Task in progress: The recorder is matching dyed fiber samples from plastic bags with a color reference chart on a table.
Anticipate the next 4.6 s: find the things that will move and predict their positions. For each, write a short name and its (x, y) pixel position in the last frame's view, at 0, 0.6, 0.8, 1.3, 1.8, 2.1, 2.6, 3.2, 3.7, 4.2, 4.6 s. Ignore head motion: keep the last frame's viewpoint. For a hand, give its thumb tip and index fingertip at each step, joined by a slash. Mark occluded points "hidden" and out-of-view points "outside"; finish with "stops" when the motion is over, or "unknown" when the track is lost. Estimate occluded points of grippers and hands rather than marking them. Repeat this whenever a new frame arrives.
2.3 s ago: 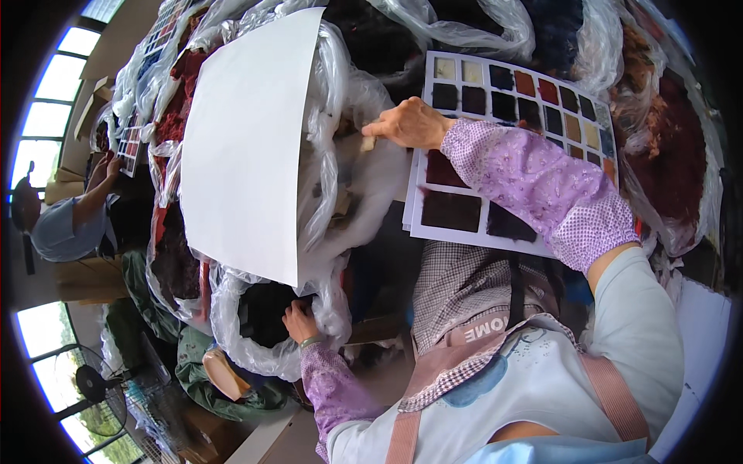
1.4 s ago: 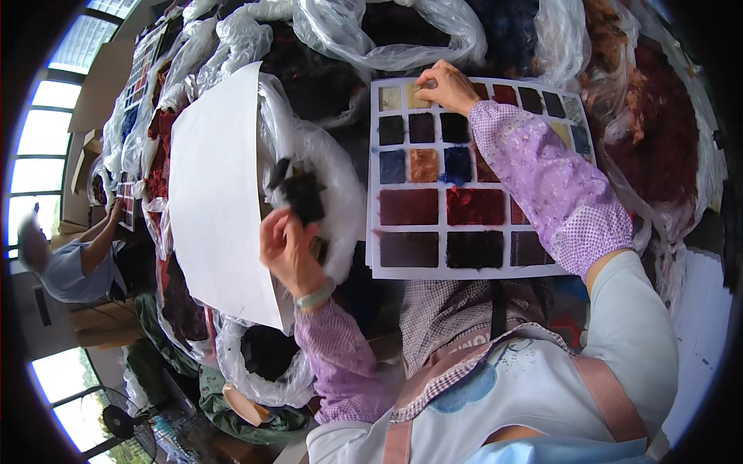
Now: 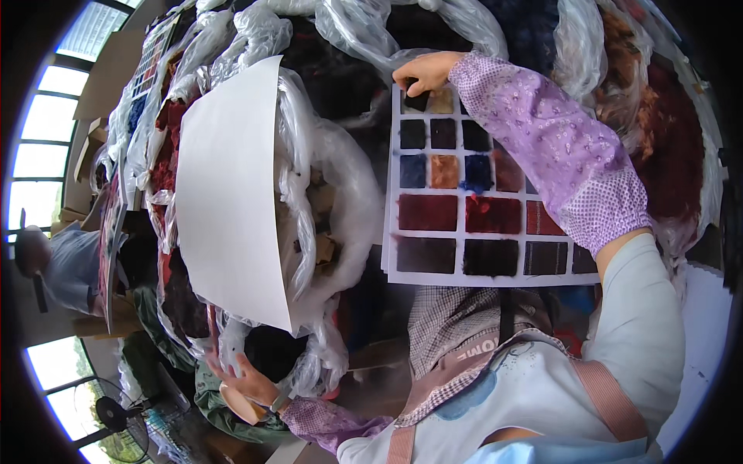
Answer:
white cardboard sheet: (230, 195) (230, 195) (230, 195) (230, 195) (230, 195) (302, 213) (178, 206) (223, 190) (218, 196) stops
color swatch chart: (111, 249) (111, 249) (111, 249) (224, 190) (436, 215) (514, 196) (515, 178) (513, 180) (517, 183) (504, 188) (504, 188)
left hand: (231, 353)/(210, 355) (199, 329)/(211, 315) (216, 307)/(228, 303) (205, 304)/(213, 302) (277, 269)/(245, 262) (282, 319)/(267, 329) (193, 324)/(191, 319) (214, 283)/(215, 283) (290, 343)/(279, 336) (303, 352)/(295, 341) (244, 340)/(237, 335)
right hand: (409, 94)/(402, 86) (412, 103)/(412, 95) (410, 102)/(411, 102) (286, 198)/(290, 187) (601, 40)/(583, 32) (614, 113)/(602, 115) (608, 106)/(597, 110) (597, 106)/(591, 112) (575, 89)/(573, 83) (327, 184)/(327, 182) (371, 129)/(367, 117)

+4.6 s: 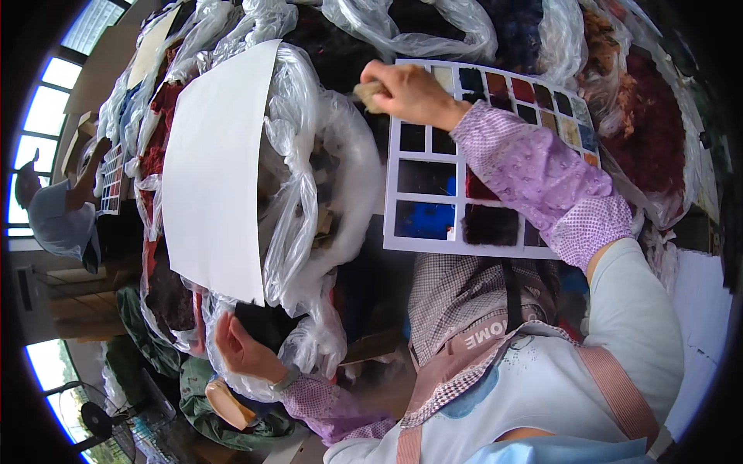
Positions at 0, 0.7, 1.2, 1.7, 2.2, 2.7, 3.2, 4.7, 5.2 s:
beige fabric swatch: (370, 95) (449, 74) stops
dark gray fabric swatch: hidden hidden hidden hidden hidden hidden (337, 50) (349, 57) (346, 67)
dark purple fabric swatch: hidden hidden hidden hidden hidden hidden (447, 13) (367, 50) (365, 52)
left hand: (237, 313)/(229, 307) (417, 91)/(427, 83) (412, 95)/(419, 82) (415, 87)/(421, 77) (410, 92)/(418, 78) (334, 75)/(338, 64) (338, 53)/(338, 42) (362, 62)/(355, 52) (364, 65)/(349, 59)
right hand: (380, 93)/(376, 82) (446, 84)/(447, 72) (440, 76)/(439, 64) (430, 89)/(429, 64) (438, 87)/(429, 66) (419, 24)/(415, 16) (446, 19)/(441, 5) (363, 62)/(359, 52) (359, 56)/(360, 61)

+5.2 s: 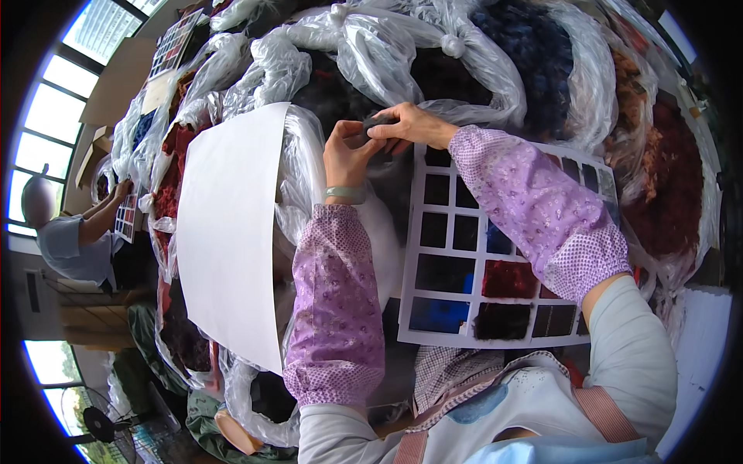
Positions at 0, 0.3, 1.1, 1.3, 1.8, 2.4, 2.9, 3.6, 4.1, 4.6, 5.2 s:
dark gray fabric swatch: (358, 139) (365, 134) (434, 187) (432, 188) (432, 186) (420, 180) hidden hidden hidden hidden hidden
dark purple fabric swatch: (378, 123) (387, 121) (469, 163) (465, 193) (463, 189) (446, 187) hidden hidden hidden hidden hidden
left hand: (377, 138)/(361, 130) (369, 142)/(360, 127) (418, 191)/(428, 176) (416, 199)/(431, 189) (429, 198)/(436, 183) (443, 210)/(450, 183) (502, 54)/(503, 56) (506, 110)/(508, 101) (525, 127)/(510, 107) (531, 96)/(535, 84) (542, 91)/(537, 90)
right hand: (372, 132)/(373, 133) (377, 135)/(374, 135) (487, 161)/(481, 152) (477, 185)/(473, 183) (476, 201)/(471, 184) (550, 170)/(542, 166) (623, 123)/(625, 116) (629, 124)/(633, 120) (632, 126)/(629, 117) (576, 101)/(575, 101) (552, 114)/(549, 107)

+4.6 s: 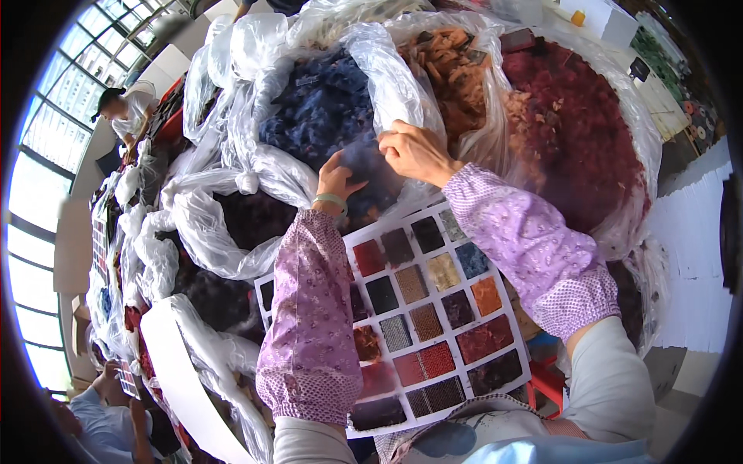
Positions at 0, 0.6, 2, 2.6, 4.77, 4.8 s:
blue fabric swatch: (361, 159) (361, 168) (338, 169) (355, 157) hidden hidden
left hand: (352, 168)/(354, 149) (355, 159)/(355, 158) (348, 181)/(328, 146) (342, 169)/(335, 143) (336, 295)/(337, 290) (362, 275)/(368, 269)
right hand: (388, 149)/(390, 147) (374, 178)/(376, 166) (357, 162)/(353, 156) (373, 168)/(369, 166) (600, 285)/(606, 275) (606, 299)/(614, 287)

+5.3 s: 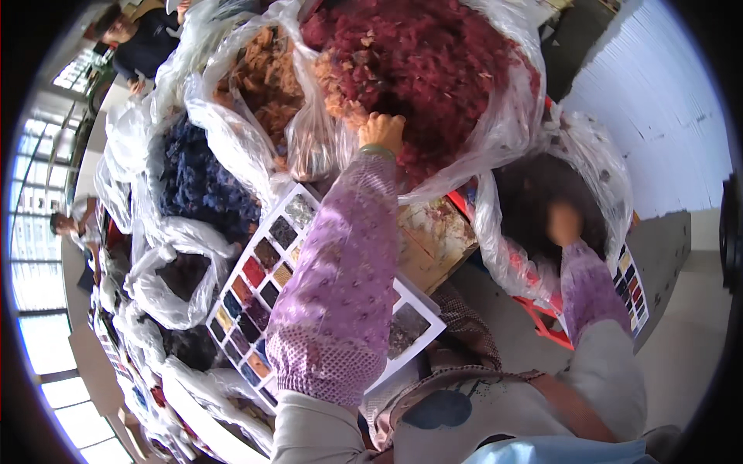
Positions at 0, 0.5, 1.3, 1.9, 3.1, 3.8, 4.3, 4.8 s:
color swatch chart: hidden (210, 429) (210, 429) (210, 429) (210, 429) (215, 421) (195, 421) (239, 376)
dark red fabric swatch: hidden hidden (312, 146) (261, 359) (280, 373) (282, 371) (282, 371) hidden
dark brown fabric swatch: hidden (601, 185) (619, 183) (298, 382) (309, 392) (305, 391) (305, 391) hidden
left hand: (397, 128)/(401, 123) (410, 100)/(401, 97) (306, 185)/(289, 174) (262, 382)/(254, 381) (312, 401)/(274, 388) (251, 453)/(247, 457) (232, 461)/(232, 456) (294, 440)/(282, 425)
right hand: (557, 220)/(556, 207) (590, 200)/(600, 183) (613, 184)/(622, 168) (316, 385)/(307, 391) (303, 387)/(278, 376) (284, 369)/(271, 361) (436, 310)/(422, 272) (286, 366)/(271, 333)

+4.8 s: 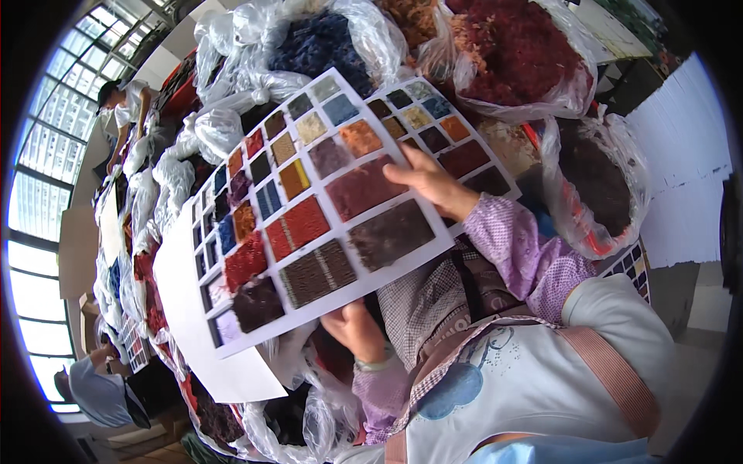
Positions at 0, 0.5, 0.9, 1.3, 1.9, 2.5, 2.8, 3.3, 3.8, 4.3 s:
color swatch chart: (290, 209) (366, 187) (362, 190) (352, 159) stops
left hand: (326, 301)/(315, 282) (304, 292)/(290, 286) (290, 297)/(268, 290) (390, 99)/(395, 82) (492, 80)/(489, 80) (500, 78)/(492, 76) (486, 78)/(484, 78) (502, 84)/(502, 71) (497, 70)/(499, 70) (518, 78)/(519, 45)
right hand: (385, 170)/(373, 148) (470, 154)/(474, 134) (526, 151)/(522, 141) (563, 159)/(572, 144) (615, 185)/(618, 178) (616, 188)/(620, 181) (615, 189)/(619, 182) (611, 198)/(616, 191) (615, 189)/(619, 184) (624, 182)/(628, 180)

